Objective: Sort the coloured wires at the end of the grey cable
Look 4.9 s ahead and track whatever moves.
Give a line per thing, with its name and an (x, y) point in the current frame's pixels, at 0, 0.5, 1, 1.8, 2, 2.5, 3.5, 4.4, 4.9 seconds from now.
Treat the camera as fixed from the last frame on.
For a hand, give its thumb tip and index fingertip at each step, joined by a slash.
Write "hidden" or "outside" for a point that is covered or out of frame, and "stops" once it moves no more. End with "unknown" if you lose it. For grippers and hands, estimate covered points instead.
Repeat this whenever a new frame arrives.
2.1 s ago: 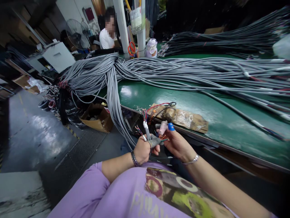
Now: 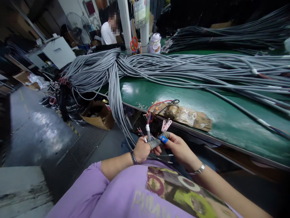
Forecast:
bunch of grey cables with coloured wire ends: (149, 136) (150, 131) (153, 131) (150, 132) (151, 132) (151, 137) (154, 140) (148, 137) (147, 136)
left hand: (161, 139)/(159, 148) (165, 136)/(163, 142) (167, 135)/(165, 144) (165, 134)/(163, 140) (165, 133)/(164, 140) (164, 140)/(160, 148) (168, 146)/(163, 152) (161, 139)/(160, 146) (159, 137)/(159, 143)
right hand: (159, 137)/(161, 141) (175, 121)/(163, 128) unknown

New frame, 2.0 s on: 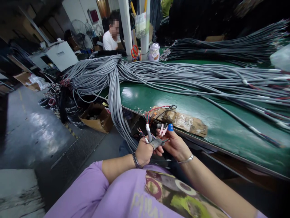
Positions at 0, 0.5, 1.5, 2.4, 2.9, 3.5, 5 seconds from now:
bunch of grey cables with coloured wire ends: (149, 136) (149, 141) (152, 144) (146, 141) (145, 140) (143, 140) (145, 137)
left hand: (162, 138)/(161, 145) (161, 144)/(158, 153) (165, 151)/(161, 156) (158, 143)/(158, 150) (156, 142)/(156, 148) (155, 141)/(154, 148) (160, 139)/(160, 146)
right hand: (169, 123)/(155, 132) (162, 140)/(162, 143) (157, 143)/(161, 147) (157, 141)/(160, 145) (157, 139)/(161, 144) (159, 140)/(158, 141) (168, 124)/(161, 130)

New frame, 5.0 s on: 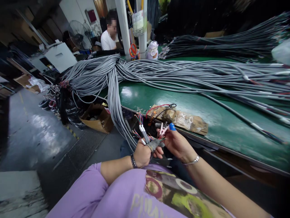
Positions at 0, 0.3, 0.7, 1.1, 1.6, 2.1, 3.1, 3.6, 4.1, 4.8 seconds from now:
bunch of grey cables with coloured wire ends: (145, 136) (146, 135) (144, 137) (147, 134) (147, 137) (157, 145) (141, 137) (148, 133) stops
left hand: (160, 138)/(160, 145) (160, 137)/(161, 145) (159, 140)/(159, 147) (161, 139)/(162, 149) (160, 141)/(161, 149) (170, 155)/(163, 163) (155, 140)/(156, 146) (162, 138)/(163, 145) (163, 140)/(163, 148) (162, 138)/(163, 144)
right hand: (168, 123)/(161, 129) (169, 123)/(160, 129) (168, 124)/(161, 128) (167, 122)/(158, 126) (173, 125)/(160, 134) (158, 146)/(159, 148) (164, 139)/(164, 143) (168, 124)/(161, 134) (171, 124)/(157, 133) (169, 123)/(157, 129)

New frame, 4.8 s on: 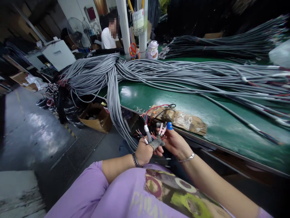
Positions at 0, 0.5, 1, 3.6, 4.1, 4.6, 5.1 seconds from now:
left hand: (162, 139)/(162, 145) (160, 142)/(159, 149) (163, 147)/(160, 152) (162, 145)/(161, 151) (159, 142)/(158, 152) (161, 137)/(162, 144) (162, 138)/(163, 145)
right hand: (169, 123)/(157, 129) (164, 134)/(160, 140) (160, 141)/(159, 144) (163, 140)/(162, 145) (160, 142)/(163, 146) (169, 123)/(160, 130) unknown

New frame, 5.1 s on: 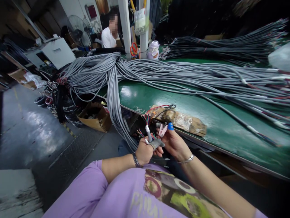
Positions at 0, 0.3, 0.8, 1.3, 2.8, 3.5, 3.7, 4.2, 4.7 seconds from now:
bunch of grey cables with coloured wire ends: (149, 135) (147, 140) (148, 142) (147, 142) (148, 142) (143, 137) (147, 134) (148, 136) (146, 139)
left hand: (162, 139)/(163, 146) (160, 142)/(160, 149) (162, 145)/(159, 152) (160, 145)/(157, 151) (161, 146)/(159, 153) (155, 140)/(157, 148) (160, 138)/(160, 145) (161, 139)/(160, 146) (158, 142)/(156, 149)

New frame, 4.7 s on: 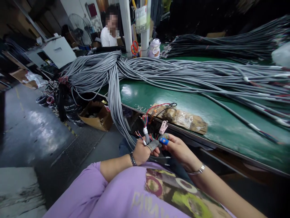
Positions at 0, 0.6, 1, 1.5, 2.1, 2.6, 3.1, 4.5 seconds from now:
bunch of grey cables with coloured wire ends: (147, 137) (147, 133) (149, 135) (145, 135) (148, 136) (153, 152) (147, 144) (144, 137)
left hand: (159, 140)/(158, 147) (162, 133)/(159, 138) (161, 135)/(159, 141) (158, 137)/(157, 142) (159, 141)/(162, 147) (164, 165)/(163, 163) (159, 151)/(160, 146) (152, 137)/(152, 144)
right hand: (160, 140)/(163, 144) (169, 123)/(164, 132) (170, 119)/(160, 126) (175, 125)/(163, 130) (171, 140)/(167, 140) (160, 151)/(158, 152) (153, 158)/(156, 162) (158, 139)/(160, 142)

